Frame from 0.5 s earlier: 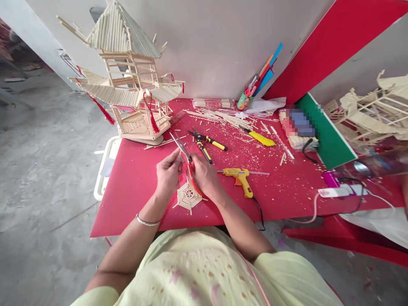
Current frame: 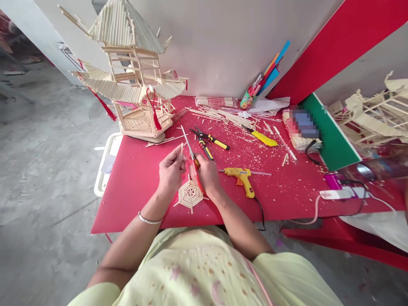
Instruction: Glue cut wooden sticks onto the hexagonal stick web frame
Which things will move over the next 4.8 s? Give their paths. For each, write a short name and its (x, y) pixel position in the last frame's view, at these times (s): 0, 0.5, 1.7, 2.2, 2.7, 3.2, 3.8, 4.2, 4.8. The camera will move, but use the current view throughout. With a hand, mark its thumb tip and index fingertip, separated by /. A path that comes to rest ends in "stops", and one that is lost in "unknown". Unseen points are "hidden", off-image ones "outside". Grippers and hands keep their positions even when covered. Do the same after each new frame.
scissors with red and yellow handles: (194, 160) (194, 156) (244, 151) stops
yellow utility knife: (262, 137) (262, 137) (263, 132) (219, 147) (198, 160) (199, 160) (198, 160) (198, 161) (200, 158)
short wooden stick: (182, 149) (180, 151) (179, 151) (181, 152) (182, 159) (183, 156) (180, 158) stops
left hand: (185, 154)/(183, 146) (183, 153)/(182, 146) (182, 152)/(184, 151) (184, 153)/(185, 152) (185, 158)/(187, 159) (185, 157)/(188, 153) (183, 158)/(186, 163) (184, 157)/(189, 155) (182, 156)/(184, 160)
right hand: (193, 163)/(192, 159) (196, 166)/(196, 152) (263, 134)/(266, 130) (219, 148)/(217, 138) (201, 165)/(198, 152) (201, 165)/(198, 153) (199, 166)/(198, 152) (199, 165)/(196, 155) (201, 160)/(200, 149)

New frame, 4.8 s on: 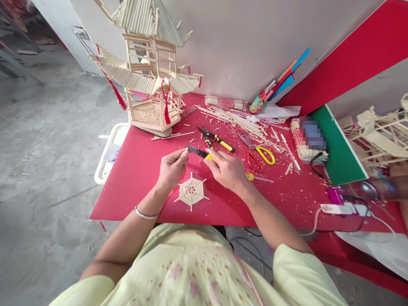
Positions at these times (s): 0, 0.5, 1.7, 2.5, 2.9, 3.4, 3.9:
yellow utility knife: (207, 156) (251, 146) (255, 151) stops
short wooden stick: (186, 151) (187, 163) (185, 179) stops
left hand: (190, 152)/(191, 156) (185, 166)/(187, 165) (175, 185)/(182, 182) (173, 186)/(183, 182) (172, 187)/(182, 182) (174, 186)/(183, 183) (176, 186)/(184, 183)
right hand: (208, 158)/(208, 147) (245, 148)/(249, 139) (199, 180)/(193, 174) (199, 181)/(193, 174) (199, 181)/(193, 173) (198, 181)/(192, 174) (197, 182)/(190, 176)

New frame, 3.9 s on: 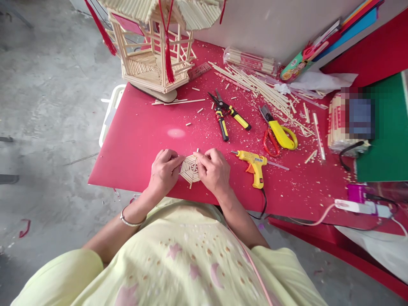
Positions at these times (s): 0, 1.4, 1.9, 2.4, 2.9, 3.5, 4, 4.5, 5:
black and yellow snips: (226, 114) (226, 114) (226, 114) (226, 114) (226, 114) (231, 107) (217, 132) (204, 132) (208, 132)
short wooden stick: (190, 156) (197, 121) (202, 120) (201, 123) (199, 122) (190, 112) (184, 104) (188, 106) (193, 106)
left hand: (177, 161)/(187, 160) (189, 128)/(181, 124) (200, 125)/(191, 123) (200, 127)/(198, 132) (197, 127)/(197, 131) (188, 118)/(188, 123) (182, 113)/(184, 118) (183, 118)/(183, 127) (187, 123)/(189, 128)
right hand: (201, 160)/(194, 152) (263, 130)/(267, 124) (206, 117)/(202, 119) (202, 114)/(199, 122) (203, 112)/(198, 122) (228, 118)/(233, 117) (220, 159)/(212, 139) (213, 153)/(212, 120) (213, 147)/(215, 120)

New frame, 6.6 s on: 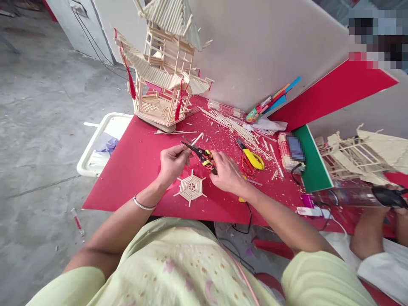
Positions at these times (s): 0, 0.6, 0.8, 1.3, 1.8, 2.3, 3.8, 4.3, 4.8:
scissors with red and yellow handles: (248, 162) (248, 162) (248, 162) (248, 162) (248, 162) (248, 162) hidden (224, 160) (208, 160)
yellow utility knife: (250, 156) (250, 156) (250, 156) (250, 156) (248, 152) (250, 155) (226, 145) stops
black and yellow snips: (205, 158) (213, 165) (214, 163) (222, 143) (217, 145) stops
short wooden stick: (196, 140) (193, 142) (195, 142) (199, 142) (198, 141) (199, 142) (194, 155) (191, 150) (191, 151)
left hand: (193, 149)/(192, 156) (196, 144)/(195, 145) (208, 145)/(204, 126) (202, 144)/(197, 142) (202, 143)/(200, 143) (203, 145)/(199, 146) (198, 154)/(193, 154) (195, 148)/(192, 149) (195, 148)/(192, 148)
right hand: (213, 172)/(209, 152) (223, 190)/(204, 178) (227, 187)/(204, 178) (222, 154)/(228, 145) (248, 158)/(252, 151) (246, 155)/(251, 155) unknown

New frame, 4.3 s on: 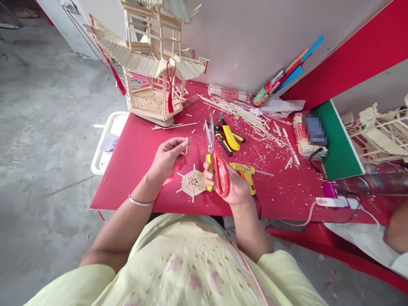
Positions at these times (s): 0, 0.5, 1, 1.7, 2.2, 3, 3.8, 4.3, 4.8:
scissors with red and yellow handles: (212, 156) (200, 157) (195, 156) (198, 158) (197, 160) (200, 159) (199, 160) (198, 158) (230, 144)
right hand: (222, 171)/(209, 156) (193, 166)/(202, 150) (195, 164)/(199, 149) (200, 164)/(199, 152) (198, 166)/(198, 154) (200, 164)/(202, 152) (198, 163)/(199, 154) (198, 161)/(199, 153) (229, 146)/(233, 143)

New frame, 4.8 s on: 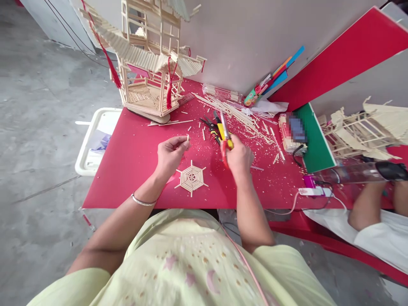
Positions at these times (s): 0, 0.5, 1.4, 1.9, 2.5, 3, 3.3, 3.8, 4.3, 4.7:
scissors with red and yellow handles: (226, 140) (251, 142) (252, 148) stops
yellow hot glue gun: (239, 169) (239, 169) (239, 169) (239, 169) (239, 169) (239, 169) (239, 169) (239, 169) (238, 166) (218, 162)
short wooden stick: (187, 139) (190, 152) (189, 164) (187, 165) (188, 166) (188, 166) (188, 166) (190, 164) (185, 163) (182, 162)
left hand: (190, 142)/(188, 140) (194, 155)/(190, 156) (187, 167)/(187, 168) (185, 167)/(186, 168) (185, 167)/(186, 170) (185, 167)/(187, 169) (186, 166)/(187, 168) (185, 167)/(186, 168) (184, 164)/(185, 166) (185, 160)/(180, 162)
right hand: (225, 142)/(228, 140) (244, 149)/(246, 142) (196, 167)/(190, 161) (199, 167)/(192, 161) (199, 168)/(192, 163) (199, 168)/(191, 163) (199, 168)/(191, 165) (199, 168)/(191, 164) (242, 178)/(244, 172) (219, 174)/(221, 170)

